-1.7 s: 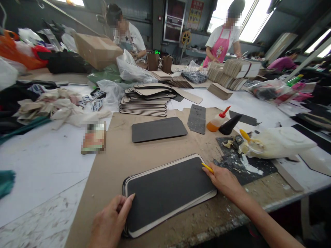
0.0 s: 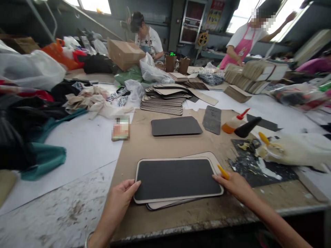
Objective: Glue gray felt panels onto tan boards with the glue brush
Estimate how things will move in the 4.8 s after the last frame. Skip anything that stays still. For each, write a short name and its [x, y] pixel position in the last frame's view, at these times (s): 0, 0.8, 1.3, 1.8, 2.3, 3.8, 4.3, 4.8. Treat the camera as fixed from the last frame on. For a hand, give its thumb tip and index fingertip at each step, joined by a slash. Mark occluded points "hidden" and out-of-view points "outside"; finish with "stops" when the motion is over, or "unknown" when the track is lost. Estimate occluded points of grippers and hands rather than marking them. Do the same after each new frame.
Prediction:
gray felt panel: [177, 178] [178, 179] [179, 178] [176, 180] [177, 179] [90, 180] [87, 181] [81, 182]
tan board with rounded corners: [178, 180] [180, 180] [179, 179] [179, 181] [175, 180] [85, 183] [83, 184] [79, 185]
yellow-handled glue brush: [226, 174] [225, 174] [225, 174] [224, 174] [225, 173] [136, 149] [134, 150] [131, 151]
left hand: [144, 181]/[144, 184] [145, 178]/[144, 184] [143, 178]/[143, 186] [147, 180]/[143, 186] [137, 178]/[139, 183] [27, 206]/[26, 221] [21, 210]/[12, 227] [15, 214]/outside
right hand: [214, 175]/[222, 184] [215, 175]/[220, 184] [214, 174]/[223, 185] [214, 175]/[219, 184] [213, 173]/[218, 180] [131, 155]/[139, 158] [129, 156]/[136, 160] [126, 158]/[134, 159]

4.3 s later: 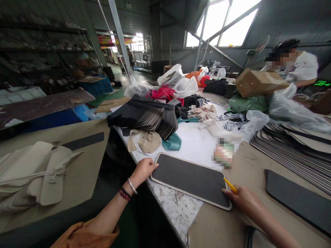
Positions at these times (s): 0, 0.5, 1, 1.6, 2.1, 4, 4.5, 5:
gray felt panel: [189, 179] [188, 178] [188, 177] [238, 212] stops
tan board with rounded corners: [189, 180] [188, 179] [188, 179] [234, 212] stops
yellow-handled glue brush: [233, 188] [231, 187] [229, 187] outside outside hidden hidden hidden
left hand: [159, 163]/[153, 169] [158, 164]/[152, 170] [159, 165]/[152, 170] [216, 240]/[212, 226] outside outside unknown
right hand: [223, 188]/[230, 199] [223, 189]/[228, 197] [225, 190]/[227, 194] outside outside unknown

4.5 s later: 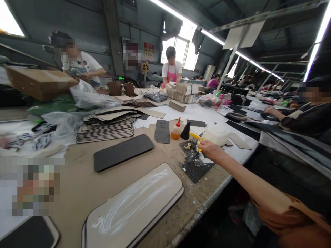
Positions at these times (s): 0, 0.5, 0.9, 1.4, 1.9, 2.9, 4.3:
yellow-handled glue brush: [201, 147] [206, 165] [144, 238] [158, 191] [170, 167] [111, 221] [179, 149]
right hand: [202, 148]/[199, 151] [206, 162]/[206, 162] [146, 236]/[137, 235] [154, 190]/[155, 188] [167, 166]/[170, 166] [113, 218]/[108, 220] [174, 147]/[175, 149]

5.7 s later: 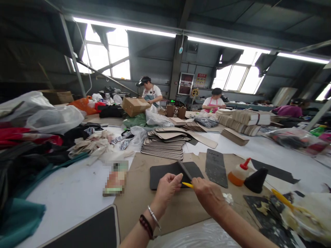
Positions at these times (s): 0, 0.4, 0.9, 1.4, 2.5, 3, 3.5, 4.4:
yellow-handled glue brush: [194, 187] [192, 197] [203, 184] [180, 191] hidden hidden hidden outside
gray felt panel: [182, 172] [181, 175] [174, 180] [154, 182] hidden hidden outside outside
gray felt panel: hidden hidden hidden [176, 210] [182, 198] [181, 194] [180, 191] [180, 191]
left hand: [181, 174]/[179, 181] [182, 178]/[180, 183] [167, 182]/[165, 186] [147, 191]/[141, 183] [175, 215]/[181, 209] unknown
right hand: [199, 183]/[196, 188] [191, 192]/[192, 196] [197, 187]/[203, 185] [184, 189]/[180, 187] unknown

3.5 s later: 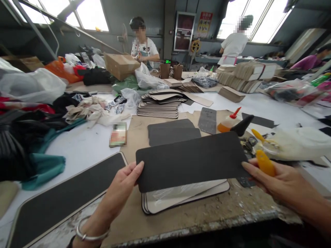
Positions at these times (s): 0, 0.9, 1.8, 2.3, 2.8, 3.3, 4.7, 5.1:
yellow-handled glue brush: hidden [225, 170] [229, 170] [227, 169] [228, 171] [229, 179] [226, 182] [226, 181]
tan board with rounded corners: [184, 191] [184, 191] [183, 182] [180, 184] [179, 185] [173, 190] stops
gray felt panel: [191, 161] [180, 182] [183, 181] [183, 180] [180, 182] [174, 189] [175, 187] [173, 190]
left hand: [148, 165]/[149, 172] [150, 184]/[146, 197] [144, 194]/[143, 197] [140, 194]/[145, 193] [141, 193]/[143, 188] [141, 190]/[137, 193] [138, 195]/[136, 194] [139, 190]/[136, 191]

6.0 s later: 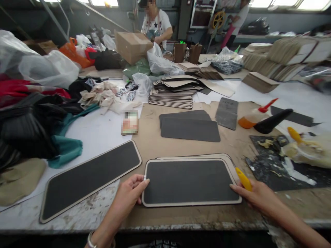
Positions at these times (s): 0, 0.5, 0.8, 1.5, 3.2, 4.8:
yellow-handled glue brush: [246, 182] [248, 184] [248, 182] [244, 184] [154, 147] hidden
tan board with rounded corners: [190, 183] [185, 185] [191, 182] [187, 183] [99, 179] [83, 178]
gray felt panel: [190, 181] [185, 184] [191, 181] [186, 182] [99, 178] [83, 177]
left hand: [150, 179]/[147, 183] [150, 181]/[144, 179] [146, 178]/[144, 182] [144, 172]/[142, 186] [23, 209]/[39, 210] [26, 200]/[31, 209]
right hand: [230, 184]/[239, 192] [236, 184]/[243, 191] [231, 185]/[241, 193] [232, 185]/[240, 192] [143, 156]/[155, 160] unknown

